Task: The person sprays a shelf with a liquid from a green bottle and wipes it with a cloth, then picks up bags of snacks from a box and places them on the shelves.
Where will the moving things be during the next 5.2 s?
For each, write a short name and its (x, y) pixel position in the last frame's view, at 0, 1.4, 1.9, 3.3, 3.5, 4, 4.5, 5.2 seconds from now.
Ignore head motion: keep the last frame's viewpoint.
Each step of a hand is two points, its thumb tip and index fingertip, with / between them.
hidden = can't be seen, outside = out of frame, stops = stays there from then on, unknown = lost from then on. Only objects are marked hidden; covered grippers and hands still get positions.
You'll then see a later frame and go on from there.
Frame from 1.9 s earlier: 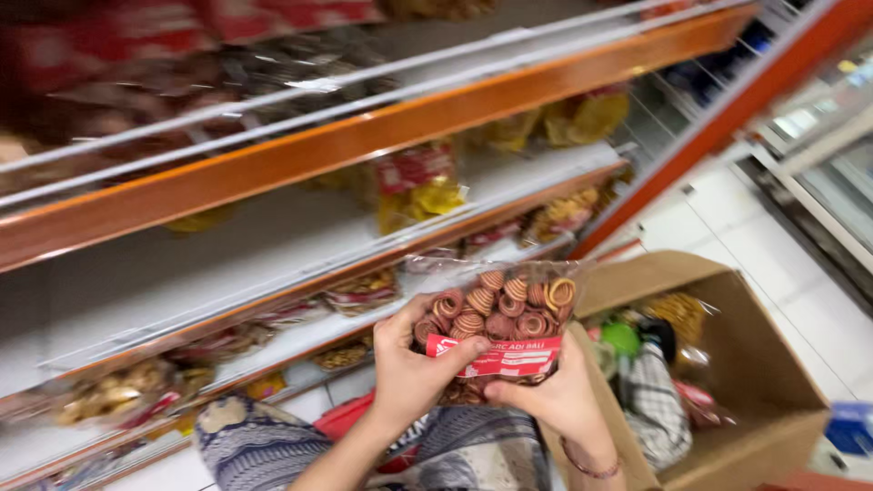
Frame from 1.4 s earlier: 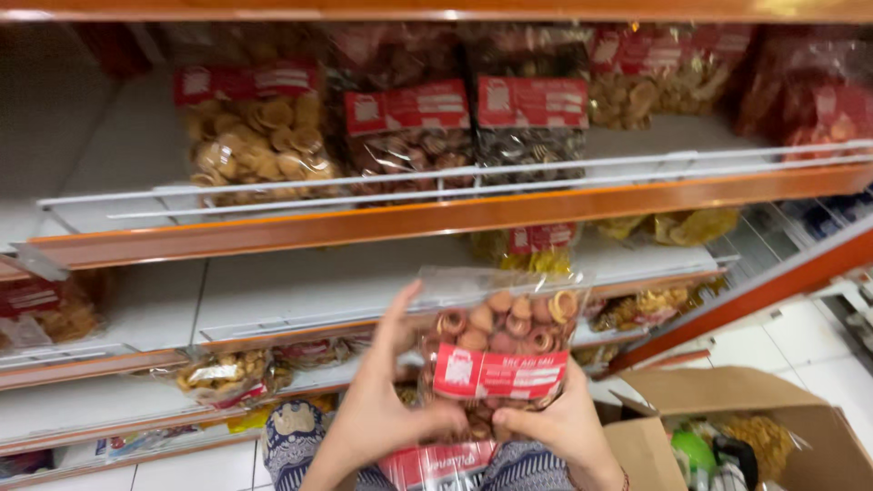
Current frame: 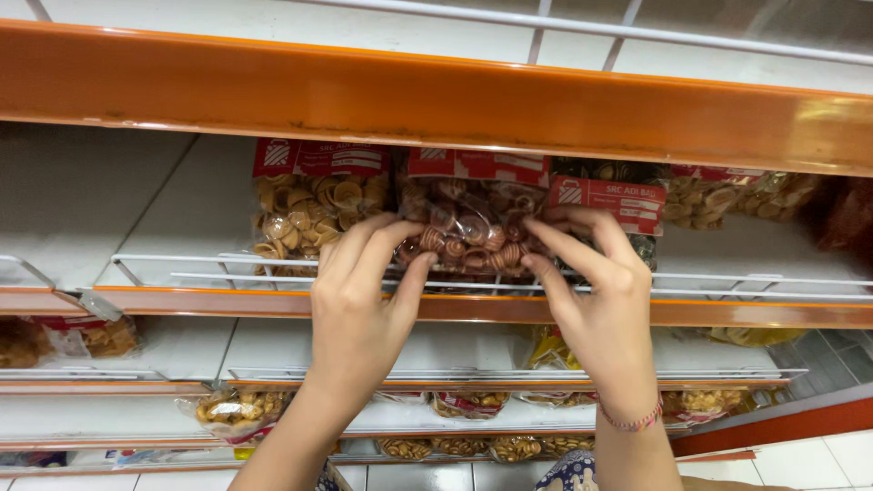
red-labelled bag of brown spiral snacks: (471, 211) (470, 206) (464, 209) hidden hidden hidden outside hidden
left hand: (427, 257)/(414, 228) (427, 270)/(424, 238) (417, 277)/(424, 240) outside outside outside outside outside
right hand: (530, 254)/(532, 216) (507, 280)/(484, 235) (499, 283)/(479, 245) outside outside outside outside outside

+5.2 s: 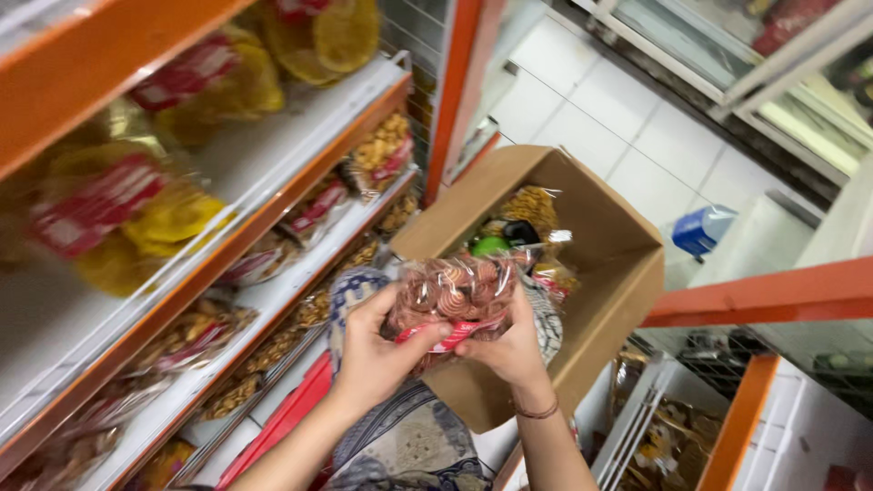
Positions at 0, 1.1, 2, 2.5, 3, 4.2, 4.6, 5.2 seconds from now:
red-labelled bag of brown spiral snacks: (453, 306) (104, 475) outside outside outside outside outside outside
left hand: (447, 330)/(437, 290) outside unknown
right hand: (462, 352)/(483, 272) outside/(172, 401) outside outside outside outside outside (262, 312)/(240, 296)

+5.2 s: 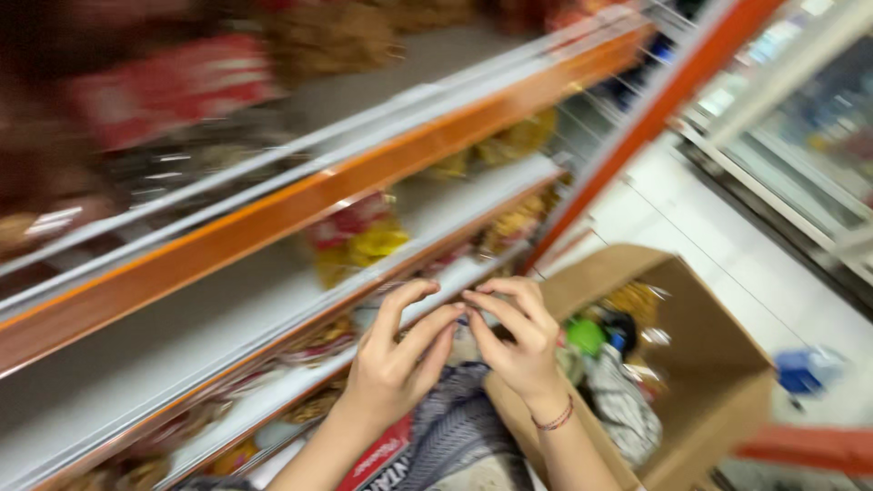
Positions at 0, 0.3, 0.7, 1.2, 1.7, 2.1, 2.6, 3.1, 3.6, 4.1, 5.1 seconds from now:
red-labelled bag of brown spiral snacks: hidden hidden hidden hidden hidden hidden hidden (554, 334) (570, 333) (656, 340) (618, 317)
pale green cloth: hidden (561, 332) (561, 332) (561, 332) (561, 343) (555, 355) (638, 300) (538, 273) (530, 284) (655, 276) (536, 353)
black and white checkered cloth: (621, 406) (621, 406) (621, 406) (621, 406) (610, 390) (638, 356) (671, 323) stops
left hand: (449, 329)/(455, 302) (596, 311)/(607, 291) (634, 289)/(641, 268) (610, 365)/(619, 358) (573, 340)/(562, 335) (553, 343)/(550, 340) (611, 311)/(627, 298) (515, 262)/(521, 255) (507, 272)/(514, 270) (644, 317)/(641, 274) (524, 372)/(522, 341)
right hand: (473, 309)/(471, 293) (609, 320)/(614, 306) (672, 311)/(674, 302) (671, 310)/(674, 304) (608, 377)/(605, 346) (663, 351)/(665, 331) (632, 326)/(640, 303) (533, 318)/(550, 321) (569, 307)/(567, 311) (661, 361)/(641, 319) (726, 326)/(713, 281)

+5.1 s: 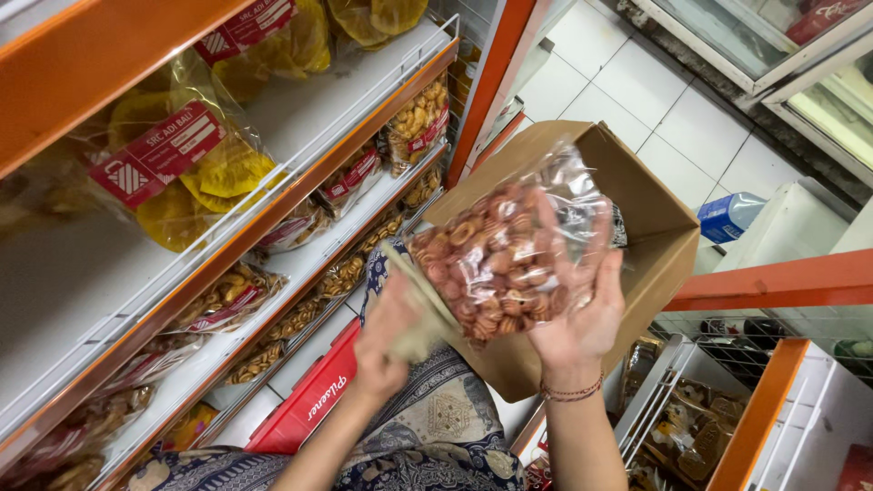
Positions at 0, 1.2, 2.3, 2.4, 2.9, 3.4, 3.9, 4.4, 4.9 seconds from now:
red-labelled bag of brown spiral snacks: (502, 256) (501, 267) (692, 263) (692, 263) (688, 276) (662, 288) (607, 262) (599, 238) (562, 280)
pale green cloth: (420, 311) (425, 280) (500, 272) (526, 270) (526, 272) (526, 272) hidden hidden hidden
black and white checkered cloth: (614, 225) (614, 225) (614, 225) (614, 225) (618, 217) (720, 172) (610, 192) (476, 239) (508, 276)
left hand: (412, 333)/(411, 296) (463, 320)/(452, 281) (542, 281)/(547, 272) (539, 290)/(546, 272) (576, 239)/(590, 235) (627, 276)/(668, 206) (573, 268)/(580, 235) (451, 242)/(449, 234) (522, 335)/(503, 283)
right hand: (619, 247)/(601, 197) (564, 259)/(532, 229) (774, 293)/(762, 252) (774, 294)/(761, 256) (771, 298)/(749, 265) (686, 270)/(649, 250) (652, 250)/(608, 227) (697, 251)/(674, 204) (591, 267)/(612, 217)

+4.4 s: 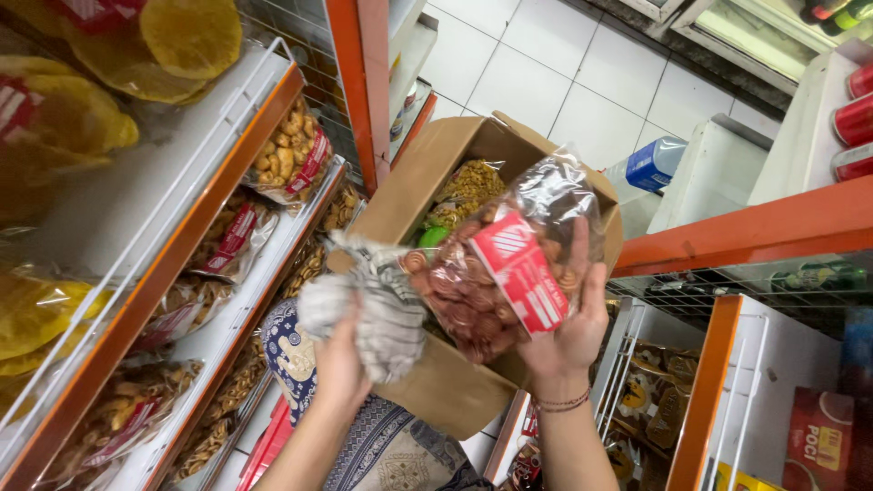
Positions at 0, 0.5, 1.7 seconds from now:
red-labelled bag of brown spiral snacks: (507, 266) (480, 320) (569, 286)
black and white checkered cloth: (366, 311) (400, 356) (495, 308)
left hand: (356, 303)/(358, 289) (451, 391)/(418, 339) (467, 318)/(466, 302)
right hand: (605, 262)/(573, 214) (501, 305)/(518, 236) (529, 350)/(518, 305)

